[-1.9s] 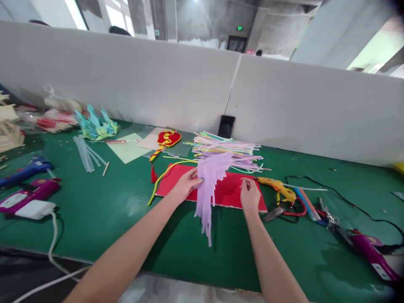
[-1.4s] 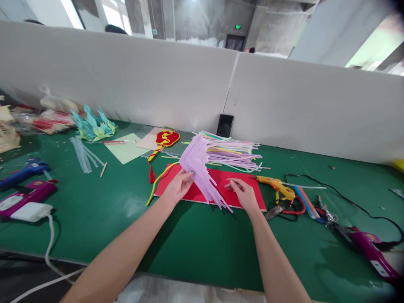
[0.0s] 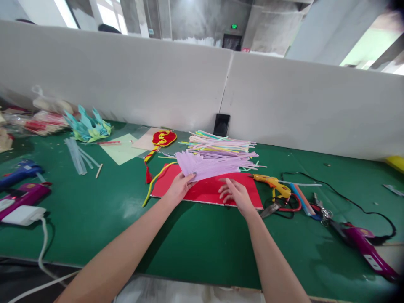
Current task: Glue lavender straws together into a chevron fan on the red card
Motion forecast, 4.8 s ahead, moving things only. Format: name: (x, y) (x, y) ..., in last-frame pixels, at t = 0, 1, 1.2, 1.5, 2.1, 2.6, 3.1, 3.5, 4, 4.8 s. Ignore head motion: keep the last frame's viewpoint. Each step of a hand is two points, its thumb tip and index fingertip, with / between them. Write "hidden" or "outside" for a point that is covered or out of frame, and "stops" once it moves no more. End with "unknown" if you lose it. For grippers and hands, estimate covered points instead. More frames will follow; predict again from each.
lavender straw chevron fan: (202, 167) (213, 175) (213, 176) (213, 179) (213, 178) (214, 176) (213, 175) stops
left hand: (197, 174)/(195, 170) (201, 184)/(202, 176) (200, 185)/(201, 177) (201, 186)/(200, 181) (202, 188)/(201, 182) (207, 195)/(210, 181) stops
right hand: (227, 180)/(222, 182) (231, 179)/(233, 179) (230, 181)/(229, 180) (229, 183)/(228, 181) (229, 183)/(228, 178) (228, 183)/(227, 177) (223, 158)/(220, 159) (216, 157)/(213, 157) (218, 158)/(215, 158) (217, 147)/(215, 146)

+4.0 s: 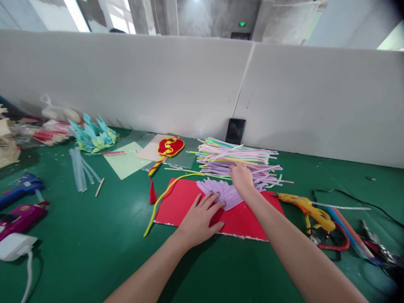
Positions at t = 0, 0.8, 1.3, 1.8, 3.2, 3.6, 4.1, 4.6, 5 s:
single lavender straw: hidden (245, 158) (243, 165) (271, 176) (257, 199) (257, 199) (258, 200) (263, 201) (265, 201)
left hand: (223, 224)/(227, 205) (222, 224)/(226, 205) (222, 219)/(225, 201) (202, 193)/(208, 187) (199, 190)/(194, 179) (200, 189)/(194, 181) (199, 189)/(195, 182) (206, 195)/(203, 191) (208, 203)/(207, 201)
right hand: (233, 170)/(229, 170) (233, 159)/(230, 157) (223, 158)/(215, 154) (250, 172)/(241, 173) (262, 195)/(255, 196) (262, 196)/(255, 195) (262, 196)/(255, 195) (266, 196)/(258, 195) (260, 195)/(253, 196)

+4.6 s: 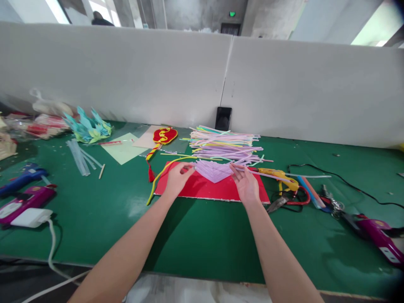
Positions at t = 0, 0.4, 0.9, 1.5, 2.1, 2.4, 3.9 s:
single lavender straw: (242, 171) (244, 171) (246, 171) (246, 171) (246, 171) (247, 172) (221, 179)
left hand: (196, 169)/(194, 167) (199, 179)/(198, 177) (195, 176)/(195, 177) (189, 163)/(187, 166) (169, 161)/(167, 156) (180, 162)/(180, 155) (207, 176)/(210, 174)
right hand: (245, 167)/(239, 167) (241, 167)/(235, 169) (240, 167)/(234, 170) (240, 167)/(235, 170) (240, 167)/(235, 170) (242, 167)/(235, 168) (222, 180)/(220, 180)

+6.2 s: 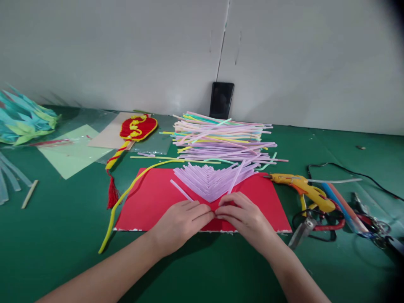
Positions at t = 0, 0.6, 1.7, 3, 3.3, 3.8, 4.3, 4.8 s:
single lavender straw: (220, 206) (217, 201) (224, 194) (220, 199) (219, 199) stops
left hand: (208, 220)/(214, 216) (200, 205)/(207, 201) (212, 218)/(217, 199) (198, 200)/(197, 191) (203, 202)/(196, 189) (204, 204)/(196, 189) (201, 202)/(196, 190) (199, 201)/(196, 191)
right hand: (224, 213)/(214, 215) (226, 202)/(218, 202) (243, 191)/(238, 187) (229, 195)/(224, 186) (228, 196)/(224, 187) (222, 199)/(217, 192) stops

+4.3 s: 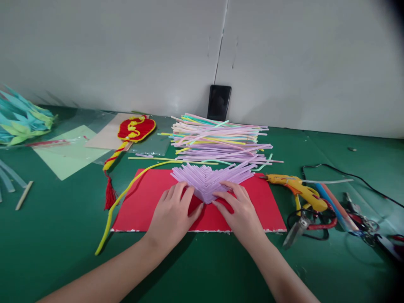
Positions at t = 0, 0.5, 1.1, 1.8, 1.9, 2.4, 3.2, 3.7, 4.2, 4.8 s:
single lavender straw: (213, 200) (213, 201) (213, 201) (214, 202) (214, 202) (212, 205) (213, 212) stops
yellow hot glue gun: (299, 187) (299, 187) (299, 187) (299, 187) (299, 187) (299, 187) (294, 182) (301, 177) (285, 181) (259, 188)
left hand: (198, 203)/(194, 191) (196, 202)/(194, 192) (196, 200)/(194, 188) (195, 200)/(193, 189) (195, 200)/(193, 189) (194, 201)/(193, 192) (211, 215)/(210, 191) (209, 213)/(210, 192) (207, 211)/(210, 192) (197, 206)/(207, 201)
right hand: (218, 200)/(213, 195) (217, 200)/(214, 195) (218, 200)/(213, 195) (217, 200)/(214, 197) (216, 201)/(213, 197) (216, 203)/(212, 200) (289, 181)/(299, 184) (292, 182)/(305, 182) (269, 192)/(287, 186) (252, 202)/(264, 193)

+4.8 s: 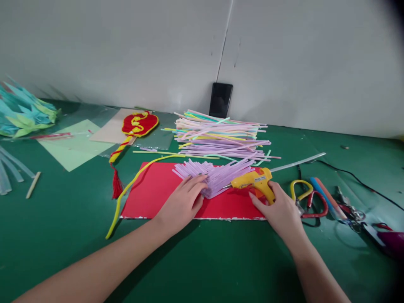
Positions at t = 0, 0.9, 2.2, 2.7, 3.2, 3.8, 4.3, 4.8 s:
yellow hot glue gun: (258, 180) (246, 185) (245, 185) (245, 186) (248, 185) (251, 184) (254, 183) (257, 182)
left hand: (201, 195)/(210, 191) (203, 199)/(209, 200) stops
right hand: (252, 192)/(263, 185) (247, 198)/(252, 187) (250, 197)/(253, 187) (249, 197)/(252, 187) (251, 197)/(254, 187) (255, 196)/(257, 184) (257, 196)/(259, 185) (259, 196)/(263, 185)

